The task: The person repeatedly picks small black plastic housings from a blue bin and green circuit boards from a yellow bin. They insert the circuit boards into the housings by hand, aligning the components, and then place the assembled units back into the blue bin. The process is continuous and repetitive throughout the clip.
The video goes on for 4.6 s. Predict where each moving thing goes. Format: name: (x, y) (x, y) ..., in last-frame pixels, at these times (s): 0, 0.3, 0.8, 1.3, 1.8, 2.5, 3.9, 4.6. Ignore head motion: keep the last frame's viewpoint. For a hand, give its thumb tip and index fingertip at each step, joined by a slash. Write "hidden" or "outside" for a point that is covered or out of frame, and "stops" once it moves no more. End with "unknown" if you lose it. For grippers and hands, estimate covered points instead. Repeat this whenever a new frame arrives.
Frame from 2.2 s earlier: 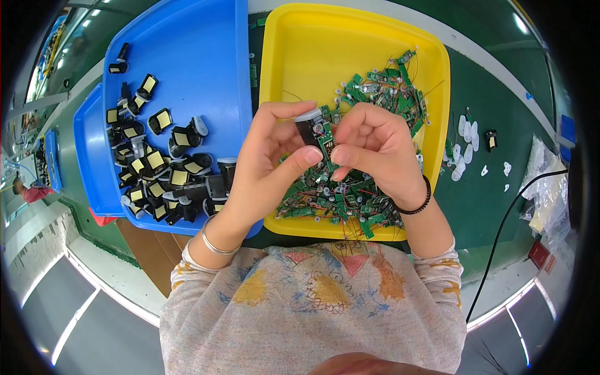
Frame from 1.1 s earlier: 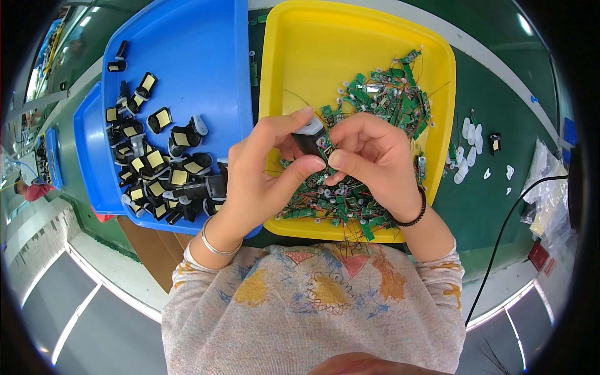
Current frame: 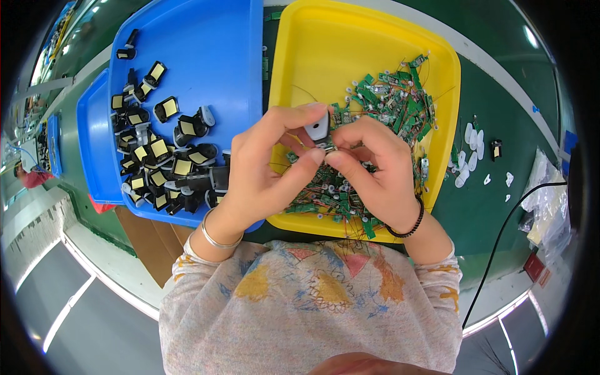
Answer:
black plastic housing with grey cap: (318, 128) (365, 5) outside outside hidden hidden hidden hidden
green circuit board with wires: (326, 147) (390, 26) hidden hidden hidden hidden hidden hidden
black plastic housing with grey cap: (203, 118) (201, 109) (197, 95) (258, 94) (286, 115) (329, 113) (318, 125) (307, 126)
green circuit board with wires: hidden hidden hidden hidden (384, 89) (349, 137) (329, 153) (331, 139)
left hand: (311, 154)/(316, 115) (234, 109)/(210, 78) (212, 101)/(193, 80) (263, 118)/(253, 87) (248, 110)/(269, 103) (321, 146)/(311, 114) (299, 147)/(306, 130) (308, 138)/(306, 95)
right hand: (331, 155)/(337, 146) (398, 32)/(400, 29) (399, 14)/outside (395, 104)/(397, 93) (383, 100)/(391, 90) (350, 148)/(356, 131) (323, 161)/(329, 144) (338, 149)/(338, 130)

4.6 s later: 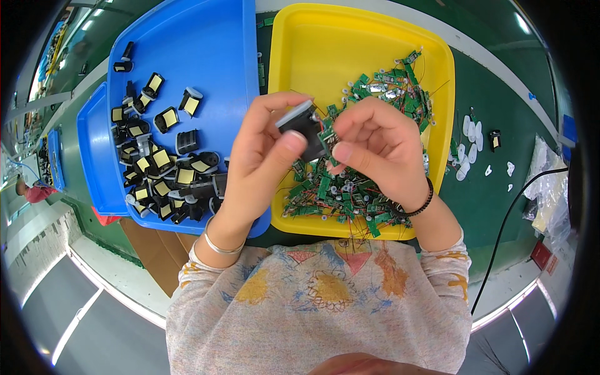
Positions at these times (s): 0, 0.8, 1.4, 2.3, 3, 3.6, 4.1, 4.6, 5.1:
black plastic housing with grey cap: (304, 129) (312, 125) (322, 120) (311, 131) (283, 142) outside outside hidden hidden
green circuit board with wires: (329, 141) (332, 138) (324, 134) (324, 144) (319, 153) hidden hidden hidden hidden
black plastic housing with grey cap: (190, 102) (190, 102) (190, 102) (190, 102) (190, 102) (208, 95) (209, 105) (323, 115) (324, 111)
left hand: (306, 141)/(301, 100) (319, 147)/(311, 95) (315, 147)/(318, 97) (317, 159)/(310, 100) (327, 165)/(313, 96) (213, 94)/(202, 89) (217, 104)/(202, 98) (318, 141)/(312, 112) (315, 140)/(316, 117)
right hand: (336, 150)/(336, 132) (340, 143)/(344, 137) (330, 145)/(338, 136) (331, 154)/(330, 145) (321, 159)/(320, 148) outside (310, 191)/(302, 182) (361, 124)/(358, 108) (356, 132)/(360, 107)

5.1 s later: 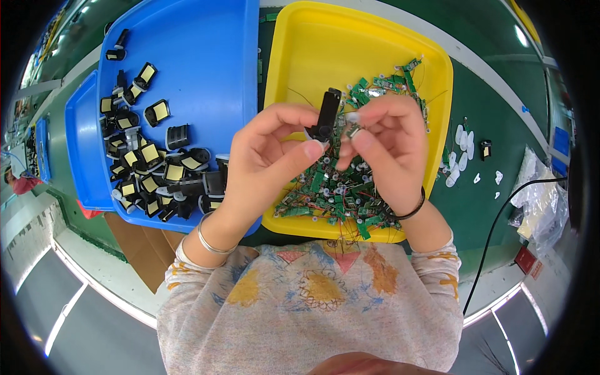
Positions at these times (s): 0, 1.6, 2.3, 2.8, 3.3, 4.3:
black plastic housing with grey cap: (326, 114) (332, 123) (327, 121) (324, 131) (305, 130) (326, 132)
green circuit board with wires: (352, 124) (336, 158) (336, 149) (329, 162) (330, 146) (340, 142)
left hand: (316, 143)/(316, 119) (315, 150)/(317, 129) (314, 149)/(320, 130) (310, 151)/(313, 134) (317, 154)/(294, 127) (328, 150)/(314, 106)
right hand: (357, 138)/(363, 113) (349, 178)/(348, 165) (339, 154)/(340, 137) (332, 169)/(333, 154) (343, 154)/(340, 140) (345, 149)/(341, 141)

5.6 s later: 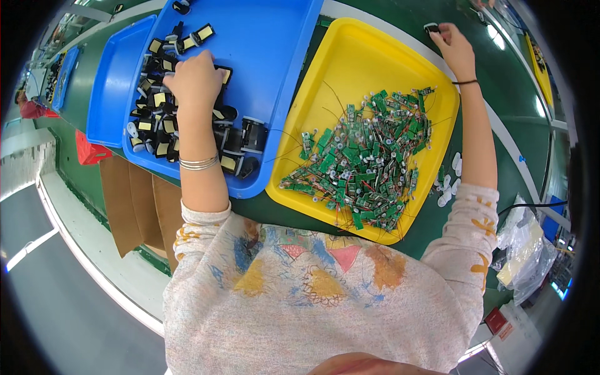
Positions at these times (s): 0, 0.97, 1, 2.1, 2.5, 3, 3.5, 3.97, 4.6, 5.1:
black plastic housing with grey cap: (432, 30) (401, 27) (401, 27) hidden hidden hidden hidden hidden hidden hidden
black plastic housing with grey cap: (221, 76) (349, 91) (357, 99) (360, 88) (357, 90) (347, 89) (350, 97) (353, 100) (361, 95) (353, 97)
green circuit board with wires: hidden (394, 117) (397, 116) (374, 142) (357, 143) (351, 124) (359, 128) (356, 128) (349, 126) (341, 132)
left hand: (219, 72)/(207, 61) (335, 104)/(335, 80) (346, 119)/(348, 92) (346, 132)/(348, 111) (337, 125)/(340, 109) (338, 128)/(332, 102) (335, 115)/(352, 94) (339, 118)/(357, 93) (341, 126)/(357, 94) (329, 129)/(359, 96)
right hand: (434, 34)/(440, 29) (387, 124)/(388, 115) (400, 117)/(401, 105) (364, 148)/(391, 142) (353, 148)/(367, 137) (356, 133)/(362, 122) (365, 130)/(365, 120) (361, 133)/(364, 124) (351, 136)/(355, 132) (347, 139)/(356, 135)

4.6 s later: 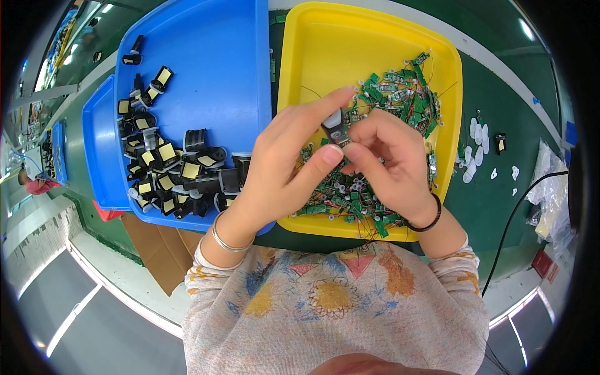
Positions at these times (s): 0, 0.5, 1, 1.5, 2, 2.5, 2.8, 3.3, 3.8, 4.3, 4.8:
black plastic housing with grey cap: (334, 123) (323, 132) (323, 130) (305, 133) (288, 166) (272, 121) outside outside hidden hidden hidden
green circuit board with wires: (341, 139) (334, 149) (334, 148) (335, 151) (335, 167) (333, 123) hidden hidden hidden hidden hidden
black plastic housing with grey cap: (163, 78) (163, 78) (163, 78) (163, 78) (163, 78) (163, 78) (165, 75) (226, 62) (326, 102) (332, 108) (331, 109)
green circuit board with wires: hidden hidden hidden hidden hidden hidden hidden (395, 80) (374, 129) (349, 146) (353, 137)
left hand: (332, 144)/(341, 97) (318, 152)/(342, 100) (321, 157)/(337, 99) (343, 172)/(331, 92) (357, 197)/(341, 103) (313, 125)/(270, 45) (189, 82)/(161, 77) (242, 79)/(223, 70) (326, 130)/(324, 106) (337, 155)/(324, 117) (338, 153)/(321, 114)
right hand: (347, 150)/(350, 144) (343, 154)/(352, 149) (344, 155)/(352, 149) (343, 161)/(345, 157) (339, 172)/(341, 162) (348, 127)/(352, 119) outside (396, 86)/(396, 72) (373, 145)/(384, 129) (350, 153)/(363, 142) (352, 152)/(368, 141)

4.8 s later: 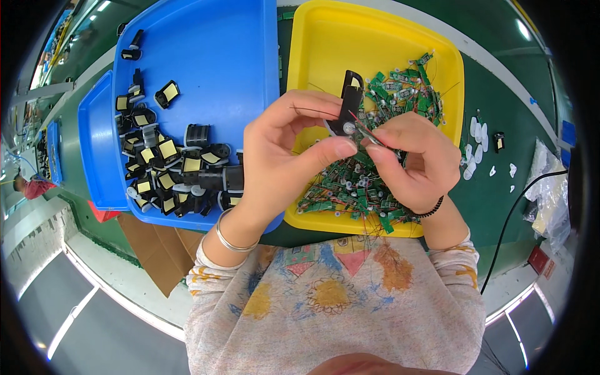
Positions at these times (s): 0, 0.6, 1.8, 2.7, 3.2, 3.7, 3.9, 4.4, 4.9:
black plastic housing with grey cap: (348, 105) (351, 104) (355, 118) (347, 125) (348, 124) (349, 122) (351, 120) (340, 129) (341, 130)
green circuit board with wires: (366, 134) (362, 135) (353, 145) (370, 136) (366, 135) (361, 133) (361, 136) (345, 148) (346, 152)
left hand: (353, 149)/(336, 111) (348, 143)/(339, 109) (339, 136)/(341, 118) (349, 137)/(337, 95) (353, 144)/(339, 99) (345, 143)/(339, 96) (347, 147)/(347, 97) (337, 154)/(347, 108) (332, 156)/(345, 112)
right hand: (364, 149)/(381, 138) (363, 142)/(377, 130) (352, 152)/(357, 138) (373, 137)/(381, 124) (368, 140)/(378, 124) (362, 144)/(365, 133) (359, 150)/(365, 143) (348, 163)/(360, 154) (348, 165)/(360, 155)

